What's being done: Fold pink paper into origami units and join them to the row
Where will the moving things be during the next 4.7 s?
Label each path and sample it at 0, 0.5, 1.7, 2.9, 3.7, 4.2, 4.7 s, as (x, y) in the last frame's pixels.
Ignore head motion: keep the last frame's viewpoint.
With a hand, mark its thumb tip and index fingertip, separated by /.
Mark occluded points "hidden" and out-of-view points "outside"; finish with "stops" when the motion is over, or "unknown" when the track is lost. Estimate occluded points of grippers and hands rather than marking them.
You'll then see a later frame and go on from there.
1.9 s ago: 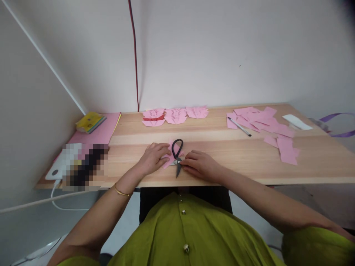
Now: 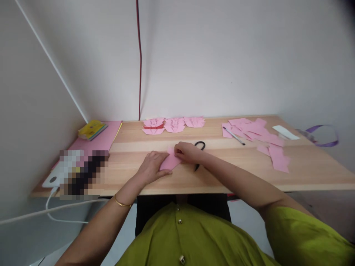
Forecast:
black-handled scissors: (200, 151) (200, 151) (212, 154) (225, 147) stops
folded pink paper triangle: (170, 161) (173, 160) (172, 160) (169, 188) (183, 132) (180, 130) (179, 132)
pink paper strip: (174, 151) (208, 132) (235, 133) (235, 133) hidden hidden hidden
left hand: (172, 173)/(171, 155) (172, 173)/(170, 156) (172, 174)/(170, 158) (166, 158)/(166, 161) (178, 130)/(174, 134) (172, 127)/(171, 131) (165, 124)/(168, 127)
right hand: (177, 156)/(178, 155) (219, 130)/(218, 132) (215, 157)/(212, 151) (176, 194)/(177, 196) (184, 136)/(181, 137) (186, 131)/(187, 137) (184, 135)/(188, 140)

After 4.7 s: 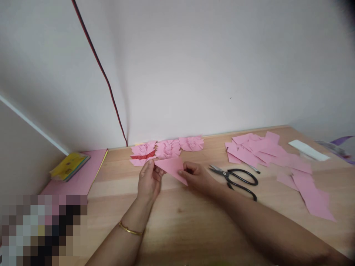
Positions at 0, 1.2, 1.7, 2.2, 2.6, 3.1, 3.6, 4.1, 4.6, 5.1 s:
black-handled scissors: (235, 180) (235, 180) (235, 180) (235, 180) (235, 180) (235, 180) (235, 180) (235, 180) (235, 180) (223, 180)
folded pink paper triangle: (172, 168) (174, 173) (171, 177) (169, 176) (171, 169) (158, 165) (158, 164) (157, 165) stops
left hand: (153, 160)/(158, 162) (175, 173)/(175, 168) (176, 173)/(177, 169) (173, 171)/(170, 169) (178, 176)/(178, 172) (170, 169)/(167, 170) (171, 169)/(166, 167) (168, 168)/(163, 166) (171, 170)/(166, 169) (168, 172)/(166, 174)
right hand: (179, 171)/(185, 177) (183, 167)/(183, 171) (179, 173)/(181, 175) (178, 180)/(183, 185) (180, 174)/(184, 179) (178, 179)/(179, 182) (180, 176)/(182, 180) (179, 174)/(182, 180) (194, 176)/(192, 172) (227, 188)/(218, 173)

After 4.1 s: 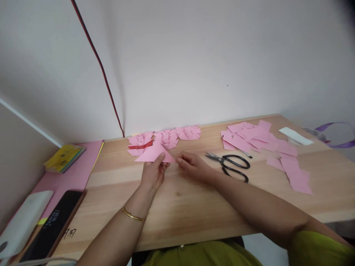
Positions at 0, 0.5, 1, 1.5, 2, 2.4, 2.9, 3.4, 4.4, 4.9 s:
black-handled scissors: (229, 164) (229, 164) (218, 167) (188, 171) (189, 173) stops
folded pink paper triangle: (155, 152) (155, 153) (154, 154) (150, 153) (152, 154) (152, 154) (152, 155) (152, 156) (159, 157) (160, 158)
left hand: (166, 155)/(161, 153) (169, 157)/(164, 156) (167, 159)/(165, 161) (164, 156)/(163, 158) (167, 158)/(170, 160) (168, 158)/(170, 160) (168, 158)/(170, 161) (169, 159)/(172, 161) (175, 162)/(176, 164) (177, 163)/(178, 165)
right hand: (178, 160)/(180, 166) (191, 162)/(189, 158) (222, 172)/(214, 159) (187, 185)/(182, 164) (186, 190)/(182, 169) (187, 192)/(182, 170) (185, 187)/(184, 171) (184, 193)/(183, 167) (184, 186)/(184, 172) (183, 187)/(183, 171)

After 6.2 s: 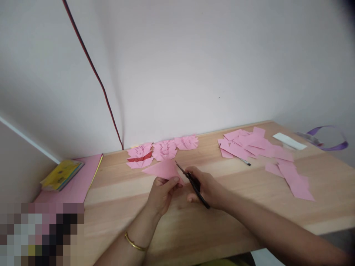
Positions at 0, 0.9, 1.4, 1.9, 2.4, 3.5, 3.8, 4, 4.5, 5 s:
black-handled scissors: (192, 183) (212, 164) (229, 157) (243, 157) stops
folded pink paper triangle: (165, 169) (179, 177) (175, 174) (172, 171) (165, 168) (169, 171) (174, 176) (180, 184) (182, 178) (185, 179)
left hand: (180, 179)/(179, 181) (191, 190)/(190, 192) (187, 185)/(186, 191) (185, 183)/(183, 187) (178, 177)/(176, 179) (182, 178)/(179, 180) (177, 175)/(175, 170) (186, 183)/(185, 180) (181, 179)/(181, 177) (182, 179)/(183, 182)
right hand: (185, 201)/(186, 177) (199, 168)/(200, 156) (228, 156)/(227, 154) (217, 153)/(216, 149) (197, 172)/(198, 174) (186, 187)/(192, 194) (187, 196)/(192, 196) (187, 183)/(194, 186) (187, 184)/(186, 184) (190, 179)/(185, 175)

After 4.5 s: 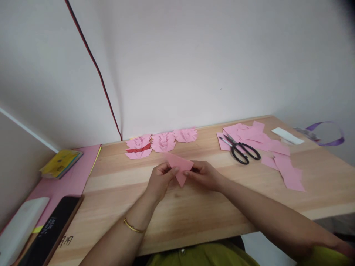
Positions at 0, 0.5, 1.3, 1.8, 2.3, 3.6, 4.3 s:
left hand: (179, 168)/(179, 167) (180, 169)/(181, 172) (182, 170)/(184, 176) (179, 171)/(179, 170) (178, 169)/(178, 170) (181, 172)/(181, 171) (181, 173)/(182, 172)
right hand: (185, 173)/(183, 174) (187, 169)/(182, 165) (190, 166)/(187, 170) (187, 169)/(184, 170) (187, 170)/(184, 171) (188, 167)/(193, 171) (188, 167)/(193, 171)

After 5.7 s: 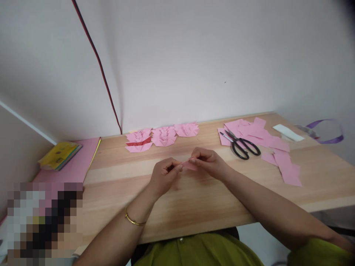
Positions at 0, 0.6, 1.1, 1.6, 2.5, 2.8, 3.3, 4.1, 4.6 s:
folded pink paper triangle: (189, 166) (189, 165) (188, 165) (188, 166) (185, 169) (185, 172) stops
right hand: (192, 161)/(194, 164) (192, 159)/(193, 163) (191, 161)/(192, 164) (191, 161)/(195, 163) (189, 166)/(195, 171) (187, 171)/(193, 174) (187, 171)/(193, 175) (187, 171)/(194, 176) (187, 172)/(198, 176)

